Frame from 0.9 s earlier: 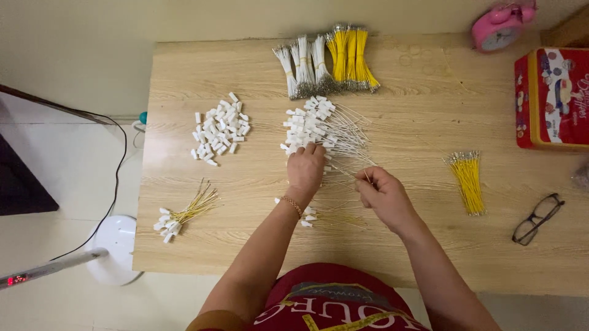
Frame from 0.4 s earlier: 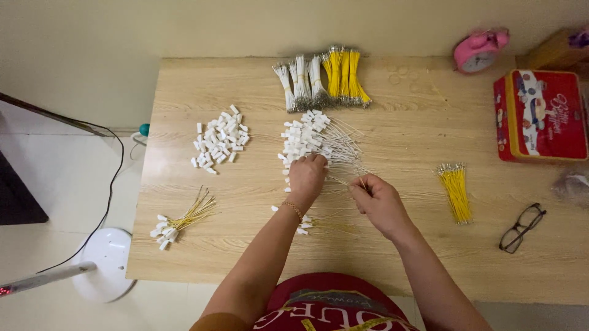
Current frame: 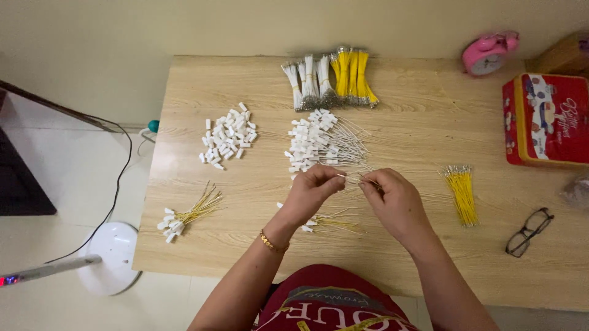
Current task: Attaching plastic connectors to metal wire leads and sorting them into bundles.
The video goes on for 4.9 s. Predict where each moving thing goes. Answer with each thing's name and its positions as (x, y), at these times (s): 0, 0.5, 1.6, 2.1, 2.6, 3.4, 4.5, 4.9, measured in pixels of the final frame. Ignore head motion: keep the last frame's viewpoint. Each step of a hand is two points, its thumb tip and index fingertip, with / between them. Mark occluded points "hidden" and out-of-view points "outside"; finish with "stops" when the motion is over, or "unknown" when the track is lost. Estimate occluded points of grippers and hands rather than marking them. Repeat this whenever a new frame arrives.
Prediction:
white connector with wire lead: (339, 177) (337, 185) (334, 187) (334, 192) (332, 204) (327, 202) (328, 206) (326, 208)
small bunch of yellow wire leads: (376, 186) (367, 185) (368, 189) (364, 192) hidden hidden hidden hidden
left hand: (340, 182)/(340, 178) (338, 190)/(341, 188) (324, 186)/(327, 174) (326, 191)/(328, 182) (325, 203)/(326, 198) (320, 204)/(320, 200) stops
right hand: (362, 185)/(365, 180) (354, 184)/(352, 182) (352, 191)/(354, 192) (348, 193)/(352, 194) (338, 203)/(347, 209) (334, 201)/(339, 201) (335, 201)/(340, 202) (340, 202)/(342, 206)

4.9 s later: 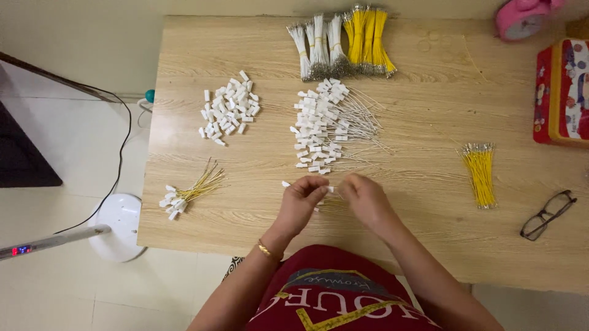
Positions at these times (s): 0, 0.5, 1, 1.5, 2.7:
white connector with wire lead: (325, 171) (322, 170) (336, 163) (334, 176) (333, 194)
left hand: (324, 188)/(326, 183) (322, 173)/(319, 169) (332, 168)/(334, 160) (327, 175)/(334, 166) (323, 192)/(327, 188)
right hand: (344, 183)/(347, 187) (374, 165)/(371, 161) (359, 169)/(359, 166) (355, 183)/(357, 178) (338, 190)/(344, 190)

